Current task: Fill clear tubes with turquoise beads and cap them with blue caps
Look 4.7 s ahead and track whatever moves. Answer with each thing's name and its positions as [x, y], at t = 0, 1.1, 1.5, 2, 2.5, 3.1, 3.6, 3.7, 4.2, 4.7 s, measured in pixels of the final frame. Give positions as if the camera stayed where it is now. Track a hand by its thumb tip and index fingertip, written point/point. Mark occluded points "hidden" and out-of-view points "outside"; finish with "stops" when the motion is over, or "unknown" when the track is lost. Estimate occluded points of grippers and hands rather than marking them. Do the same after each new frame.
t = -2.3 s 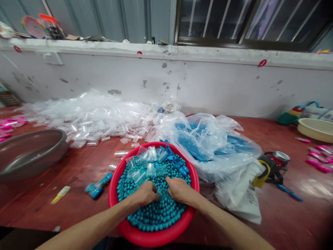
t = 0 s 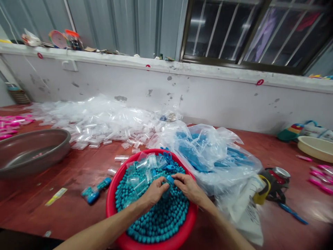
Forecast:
clear plastic tube: [165, 189] [158, 196] [158, 192] [158, 197] [133, 197] [104, 197] stops
blue cap: [170, 180] [161, 187] [160, 184] [158, 188] [134, 188] [106, 189] stops
clear plastic tube: hidden hidden hidden hidden hidden hidden hidden [166, 189] [162, 185] [158, 189]
left hand: [172, 184]/[170, 186] [163, 188]/[163, 184] [160, 189]/[160, 177] [160, 191]/[164, 186] [107, 176]/[109, 169] [158, 193]/[161, 191] [177, 183]/[177, 184] [175, 183]/[176, 185] [167, 182]/[167, 182] [164, 183]/[163, 186]
right hand: [174, 181]/[168, 178] [169, 191]/[164, 184] [157, 202]/[159, 177] [150, 214]/[156, 183] [167, 190]/[165, 189] [170, 175]/[169, 174] [177, 173]/[174, 169] [179, 174]/[175, 168] [174, 178]/[172, 175] [169, 185]/[165, 179]

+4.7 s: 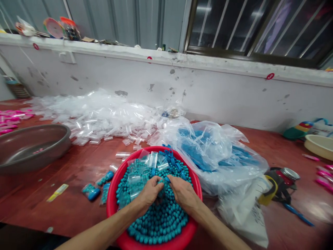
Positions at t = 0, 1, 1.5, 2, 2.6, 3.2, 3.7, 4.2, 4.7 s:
clear plastic tube: [161, 189] [150, 193] [156, 194] [156, 198] [156, 199] [158, 204] [156, 205] [161, 207] [154, 207]
blue cap: hidden hidden [159, 184] [160, 188] [160, 190] [162, 194] [160, 194] [164, 196] [154, 197]
left hand: [166, 182]/[165, 185] [155, 187]/[154, 188] [160, 188]/[159, 181] [162, 189]/[161, 180] [163, 192]/[163, 184] [165, 197]/[164, 189] [165, 199]/[162, 191] [166, 203]/[164, 187] [159, 201]/[162, 195]
right hand: [172, 185]/[168, 178] [170, 185]/[168, 187] [164, 183]/[157, 185] [165, 190]/[161, 197] [166, 194]/[164, 204] [167, 199]/[164, 208] [174, 206]/[167, 189] [163, 222]/[160, 193] [144, 232]/[153, 190]

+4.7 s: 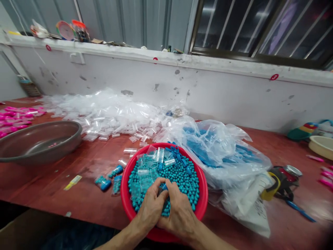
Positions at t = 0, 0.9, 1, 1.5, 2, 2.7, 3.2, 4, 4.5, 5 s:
clear plastic tube: [164, 195] [82, 204] stops
blue cap: [163, 187] [78, 200] stops
clear plastic tube: hidden [156, 178] [161, 181] [167, 183] [173, 185] [163, 184] [166, 193] [167, 189] [165, 193] [167, 189]
left hand: [169, 189]/[171, 185] [147, 178]/[152, 168] [152, 183]/[160, 172] unknown
right hand: [155, 216]/[162, 180] [161, 181]/[159, 180] [166, 187]/[163, 188] [166, 169]/[159, 167] [180, 174]/[175, 171] [173, 188]/[169, 185] [183, 173]/[182, 173] [174, 183]/[168, 183] [174, 188]/[171, 195] [171, 193]/[168, 177]

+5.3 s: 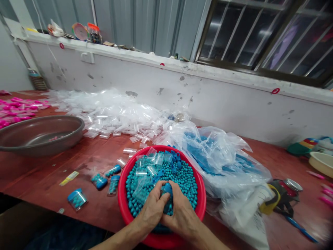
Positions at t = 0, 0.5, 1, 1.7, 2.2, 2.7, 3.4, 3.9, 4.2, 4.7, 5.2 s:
clear plastic tube: [167, 198] [166, 201] [133, 197] [87, 191] stops
blue cap: [167, 188] [166, 191] [133, 190] [83, 188] stops
blue cap: hidden hidden hidden hidden [178, 176] [188, 174] hidden hidden hidden [167, 183] [164, 184]
left hand: [170, 193]/[171, 184] [169, 195]/[172, 192] [117, 170]/[118, 161] [164, 187]/[160, 187] [162, 193]/[165, 190] unknown
right hand: [161, 213]/[166, 183] [159, 214]/[164, 191] [165, 188]/[163, 189] [171, 182]/[170, 179] [182, 179]/[179, 177] [191, 177]/[186, 173] [177, 184]/[172, 182] [170, 183]/[164, 180] [176, 181]/[171, 176] [172, 183]/[167, 182] [173, 187]/[171, 179]

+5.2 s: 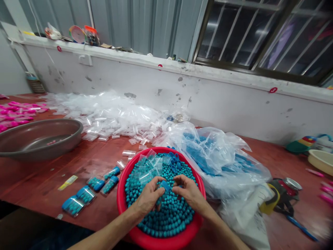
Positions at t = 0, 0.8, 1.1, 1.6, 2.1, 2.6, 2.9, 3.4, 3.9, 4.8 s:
clear plastic tube: [161, 194] [164, 197] [162, 199] [93, 180] [99, 170] stops
blue cap: [164, 185] [164, 187] [162, 190] [129, 177] [99, 165] stops
blue cap: hidden hidden hidden hidden hidden hidden hidden [174, 186] [164, 184] [167, 187]
left hand: [167, 187]/[167, 182] [168, 190]/[169, 184] [165, 191]/[167, 189] [106, 163]/[107, 155] [147, 189]/[158, 186] [163, 195]/[167, 191] [176, 192]/[172, 192] [167, 189]/[165, 188] [168, 194]/[164, 195] [167, 191]/[166, 191]
right hand: [172, 189]/[170, 181] [156, 211]/[162, 181] [149, 214]/[159, 180] [158, 190]/[154, 185] [162, 191]/[159, 185] [173, 170]/[174, 167] [176, 177]/[175, 174] [175, 190]/[171, 185] [164, 187]/[159, 182] [172, 191]/[165, 184]

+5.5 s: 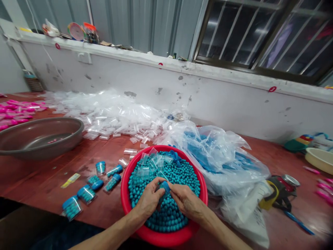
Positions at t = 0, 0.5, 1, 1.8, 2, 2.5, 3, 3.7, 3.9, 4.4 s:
clear plastic tube: [161, 195] [165, 194] [166, 194] [118, 181] [102, 176] stops
blue cap: [164, 186] [168, 186] [166, 185] [112, 178] [93, 176] stops
clear plastic tube: hidden hidden hidden hidden hidden hidden [170, 187] [163, 189] [161, 187] [164, 190]
blue cap: hidden hidden hidden hidden hidden [174, 156] [180, 169] [168, 179] [174, 186] [167, 180]
left hand: [168, 188]/[168, 182] [169, 191]/[170, 183] [171, 189]/[171, 185] [121, 168]/[121, 159] [154, 187]/[163, 178] [170, 192]/[168, 194] [181, 186]/[177, 187] [168, 185]/[164, 184] [165, 184]/[162, 184] [170, 187]/[168, 176]
right hand: [171, 191]/[165, 195] [172, 183]/[171, 175] [160, 208]/[165, 180] [163, 182]/[164, 177] [166, 189]/[162, 185] [175, 162]/[176, 152] [183, 174]/[179, 170] [176, 182]/[168, 177] [179, 186]/[172, 184] [173, 180]/[167, 182]

